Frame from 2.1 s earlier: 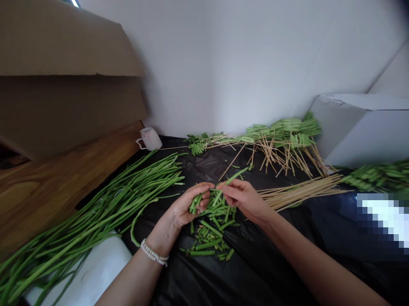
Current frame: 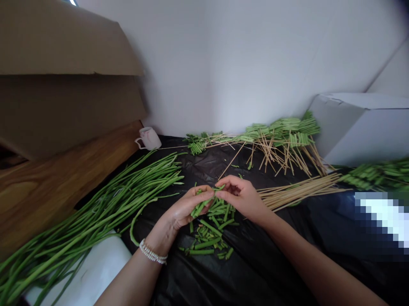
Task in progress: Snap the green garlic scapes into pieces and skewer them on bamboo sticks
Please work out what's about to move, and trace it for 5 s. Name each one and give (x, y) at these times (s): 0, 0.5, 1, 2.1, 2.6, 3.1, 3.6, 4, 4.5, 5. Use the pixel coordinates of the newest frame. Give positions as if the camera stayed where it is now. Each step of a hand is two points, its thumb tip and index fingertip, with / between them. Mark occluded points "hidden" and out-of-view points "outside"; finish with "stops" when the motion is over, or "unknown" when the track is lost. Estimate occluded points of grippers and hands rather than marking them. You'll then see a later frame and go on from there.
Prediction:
long green garlic scape: hidden hidden hidden hidden hidden hidden hidden (123, 210) (141, 204) (187, 174)
left hand: (216, 192)/(210, 200) (217, 192)/(213, 202) (208, 182)/(206, 193) (207, 181)/(211, 179) (173, 175)/(153, 170) (174, 182)/(164, 173) (168, 171)/(163, 176) (163, 169)/(157, 171) (199, 177)/(196, 177) (183, 169)/(179, 161)
right hand: (217, 192)/(215, 189) (220, 198)/(220, 202) (227, 180)/(226, 187) (219, 198)/(216, 198) (218, 200)/(217, 202) (218, 200)/(219, 203) (218, 200)/(220, 203) (218, 200)/(220, 204) (215, 194)/(210, 179) (254, 164)/(254, 165)

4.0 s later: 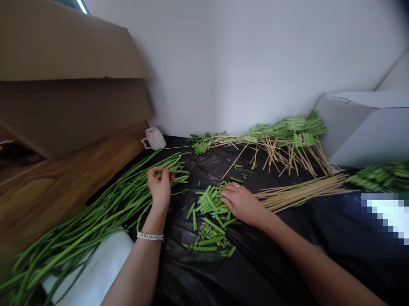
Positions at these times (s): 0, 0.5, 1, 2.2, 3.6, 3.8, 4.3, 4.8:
long green garlic scape: (131, 207) (148, 200) (191, 173) (230, 202) (280, 153) (288, 155) (277, 165) (287, 166)
left hand: (168, 168)/(162, 170) (203, 176)/(200, 176) (187, 168)/(184, 160) (246, 220)/(255, 194) (208, 181)/(210, 192) (207, 181)/(211, 191) (210, 184)/(216, 187) (224, 199)/(228, 198)
right hand: (221, 198)/(224, 203) (218, 193)/(213, 178) (257, 163)/(257, 164) (219, 192)/(215, 190) unknown

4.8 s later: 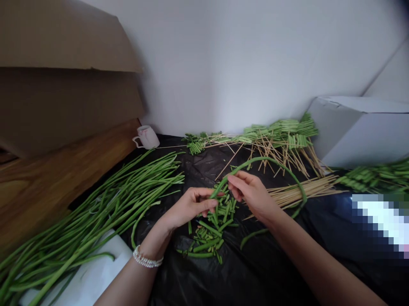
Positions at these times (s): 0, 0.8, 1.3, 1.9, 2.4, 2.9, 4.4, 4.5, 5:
long green garlic scape: (284, 168) (285, 169) (303, 181) (314, 223) (308, 188) (308, 171) (318, 191) (318, 191) (319, 194)
left hand: (220, 202)/(224, 200) (216, 199)/(220, 209) (204, 190)/(203, 198) (207, 186)/(210, 191) (205, 193)/(205, 199) (185, 177)/(180, 186) (225, 192)/(218, 197) (225, 191)/(219, 198) (225, 180)/(220, 191)
right hand: (227, 176)/(230, 187) (225, 179)/(224, 180) (216, 191)/(216, 188) (219, 191)/(216, 187) (223, 183)/(224, 189) (235, 172)/(236, 186) (229, 191)/(226, 195) (227, 191)/(225, 197) (228, 184)/(225, 192)

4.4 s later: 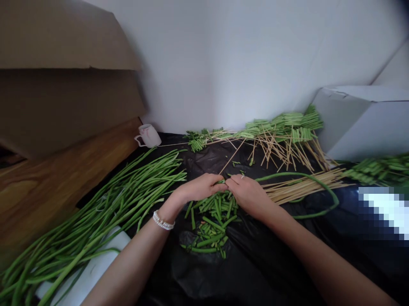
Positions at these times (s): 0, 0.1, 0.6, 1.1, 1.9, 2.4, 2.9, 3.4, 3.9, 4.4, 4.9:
long green garlic scape: (323, 184) (322, 185) (324, 188) (329, 189) (328, 185) (327, 189) (328, 186) (324, 186) (323, 195) (329, 203) (329, 206)
left hand: (227, 188)/(221, 193) (227, 187)/(221, 194) (227, 176)/(222, 187) (223, 172)/(222, 183) (225, 175)/(220, 179) (225, 182)/(225, 184) (226, 185)/(218, 193) (217, 167)/(216, 175) (218, 169)/(217, 175) (221, 186)/(225, 184) (226, 184)/(222, 193)
right hand: (231, 187)/(228, 191) (229, 187)/(227, 192) (230, 180)/(227, 187) (228, 180)/(225, 184) (226, 184)/(221, 166) (228, 185)/(229, 186) (226, 188)/(226, 194) (227, 181)/(219, 173) (228, 181)/(223, 175) (232, 185)/(229, 186) (230, 187)/(226, 193)

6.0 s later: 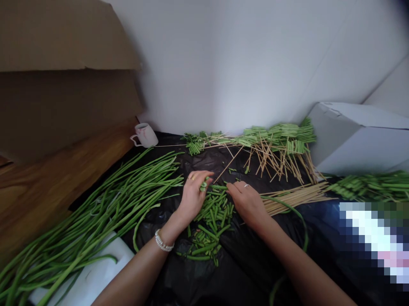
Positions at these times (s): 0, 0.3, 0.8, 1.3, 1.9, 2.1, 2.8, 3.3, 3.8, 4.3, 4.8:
long green garlic scape: (304, 226) (304, 227) (302, 232) (297, 234) (292, 231) (295, 233) (290, 236) (286, 235) (287, 231) (281, 227) (283, 231)
left hand: (211, 180)/(214, 177) (217, 194)/(221, 193) (226, 192)/(222, 201) (219, 184)/(216, 196) (214, 179)/(212, 183) (218, 189)/(220, 186) (226, 196)/(224, 197) (220, 187)/(219, 192) (219, 186)/(224, 182) (216, 185)/(220, 179) (224, 196)/(219, 201)
right hand: (229, 191)/(227, 189) (228, 195)/(225, 193) (228, 196)/(226, 202) (224, 197)/(219, 193) (230, 190)/(229, 192) (233, 192)/(230, 196) (227, 195)/(225, 204) (228, 194)/(221, 193) (229, 191)/(227, 171) (229, 191)/(226, 190) (231, 196)/(225, 201)

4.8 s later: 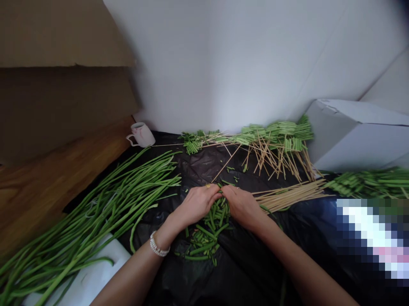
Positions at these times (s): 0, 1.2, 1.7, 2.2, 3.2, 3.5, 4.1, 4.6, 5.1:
long green garlic scape: (281, 229) (278, 281) (274, 274) (275, 277) (264, 261) (264, 263) (263, 261) (264, 259) (225, 187)
right hand: (228, 195)/(222, 200) (225, 194)/(222, 177) (227, 189)/(226, 190) (227, 197)/(224, 202) (224, 192)/(221, 190) (225, 195)/(224, 197) (227, 198)/(222, 203) (225, 191)/(219, 176) (226, 191)/(224, 192)

